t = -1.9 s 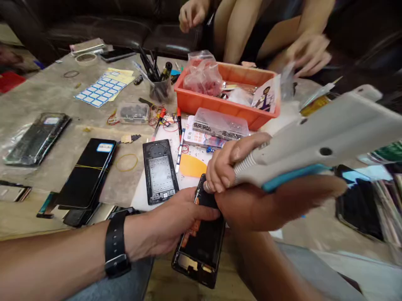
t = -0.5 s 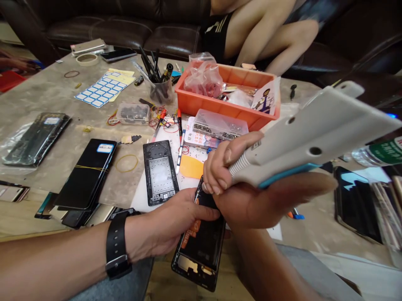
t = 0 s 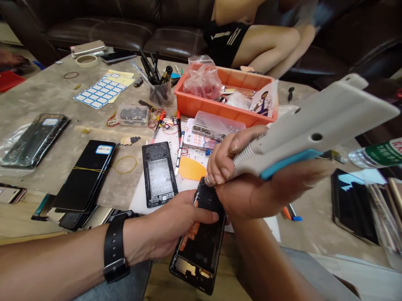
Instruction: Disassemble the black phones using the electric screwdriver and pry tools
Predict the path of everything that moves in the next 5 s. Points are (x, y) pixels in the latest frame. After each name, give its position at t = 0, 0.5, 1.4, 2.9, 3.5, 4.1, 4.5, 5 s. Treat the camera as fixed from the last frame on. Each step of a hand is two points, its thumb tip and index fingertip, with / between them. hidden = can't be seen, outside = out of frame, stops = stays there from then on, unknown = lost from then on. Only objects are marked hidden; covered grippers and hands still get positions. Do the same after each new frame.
white and blue electric screwdriver: (298, 134) (287, 138) (319, 130) (325, 132) (314, 141) (307, 141) (312, 142) (384, 157)

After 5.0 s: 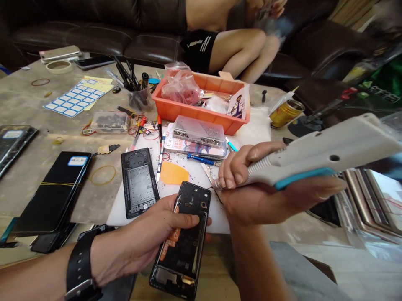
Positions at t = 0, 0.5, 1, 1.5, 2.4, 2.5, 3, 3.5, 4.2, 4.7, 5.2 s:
white and blue electric screwdriver: (308, 156) (290, 153) (284, 153) (301, 157) (296, 158) (300, 160) (304, 167) (297, 171) (304, 170) (288, 169) (275, 167)
right hand: (363, 168)/(258, 161) (318, 174)/(244, 160) (310, 174)/(239, 162) (347, 179)/(254, 164) (323, 182)/(245, 165) (328, 189)/(249, 164) (341, 195)/(251, 173) (331, 202)/(243, 175) (351, 200)/(248, 174) unknown

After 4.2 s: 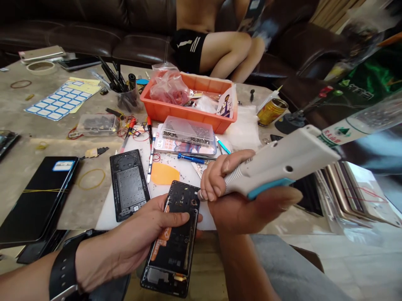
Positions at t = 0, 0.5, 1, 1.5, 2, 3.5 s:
white and blue electric screwdriver: (274, 164) (259, 164) (247, 162) (247, 164) (270, 171) (285, 180)
left hand: (196, 218)/(188, 209) (195, 218)/(191, 207) (193, 218)/(193, 203) (191, 218)/(193, 202) (193, 217)/(193, 204) (193, 217)/(190, 207)
right hand: (309, 189)/(229, 171) (303, 192)/(221, 171) (271, 187)/(214, 170) (269, 189)/(217, 169) (303, 199)/(223, 176) (315, 219)/(231, 180)

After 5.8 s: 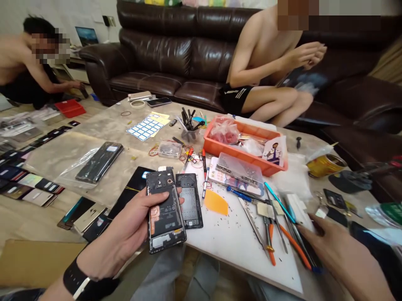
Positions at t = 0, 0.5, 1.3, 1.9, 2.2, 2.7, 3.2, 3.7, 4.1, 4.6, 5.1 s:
white and blue electric screwdriver: (301, 219) (308, 230) stops
opened black phone with exposed battery: (165, 210) (160, 215) (170, 219) (174, 219) stops
black phone back cover with round camera ring: (190, 201) (187, 199) (213, 201) (209, 205) stops
left hand: (173, 196)/(177, 186) (169, 200)/(170, 189) (179, 203)/(181, 190) (183, 206)/(184, 193) stops
right hand: (298, 221)/(303, 221) (184, 216)/(189, 195) (218, 210)/(216, 201) (213, 218)/(213, 204) (213, 217)/(214, 205) stops

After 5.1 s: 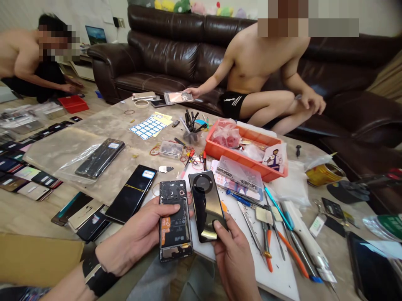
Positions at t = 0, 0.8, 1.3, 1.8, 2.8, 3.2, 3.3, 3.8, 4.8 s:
opened black phone with exposed battery: (175, 220) (180, 219) (202, 228) (250, 257) (236, 256) (228, 254) (226, 253) (227, 260) (216, 245)
black motherboard cover plate: hidden hidden hidden hidden (240, 214) (236, 213) (235, 213) (237, 218) (228, 211)
left hand: (184, 208)/(186, 194) (177, 192)/(193, 194) (190, 182)/(215, 194) (252, 201)/(270, 218) (244, 207)/(255, 224) (235, 205)/(247, 228) (234, 205)/(245, 228) (241, 214)/(253, 238) (226, 205)/(235, 221)
right hand: (215, 218)/(215, 207) (200, 217)/(198, 201) (228, 239)/(222, 228) (247, 236)/(242, 222) (249, 226)/(244, 224) (244, 226)/(242, 222) (242, 229)/(242, 225) (246, 228)/(241, 224) (283, 239)/(280, 236)

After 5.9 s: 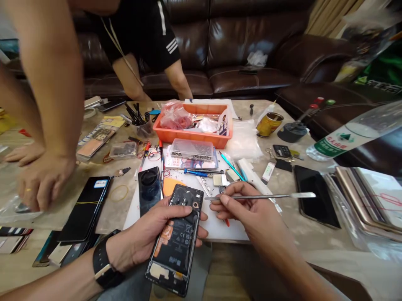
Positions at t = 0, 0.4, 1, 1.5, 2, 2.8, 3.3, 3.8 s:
opened black phone with exposed battery: (177, 239) (176, 234) (177, 230) (178, 232) (182, 233) (180, 237) stops
thin metal pry tool: (261, 196) (260, 203) (248, 219) (237, 196) (232, 194) (233, 190) (236, 190) (239, 190)
left hand: (193, 209)/(199, 212) (192, 206)/(194, 205) (196, 207)/(193, 203) (194, 204)/(195, 205) (198, 209)/(199, 204) (200, 223)/(202, 206) (202, 224)/(203, 204) (203, 224)/(203, 201)
right hand: (218, 193)/(225, 196) (213, 198)/(215, 201) (209, 207)/(208, 212) (212, 192)/(213, 196) (200, 194)/(204, 194) (200, 196)/(206, 197) stops

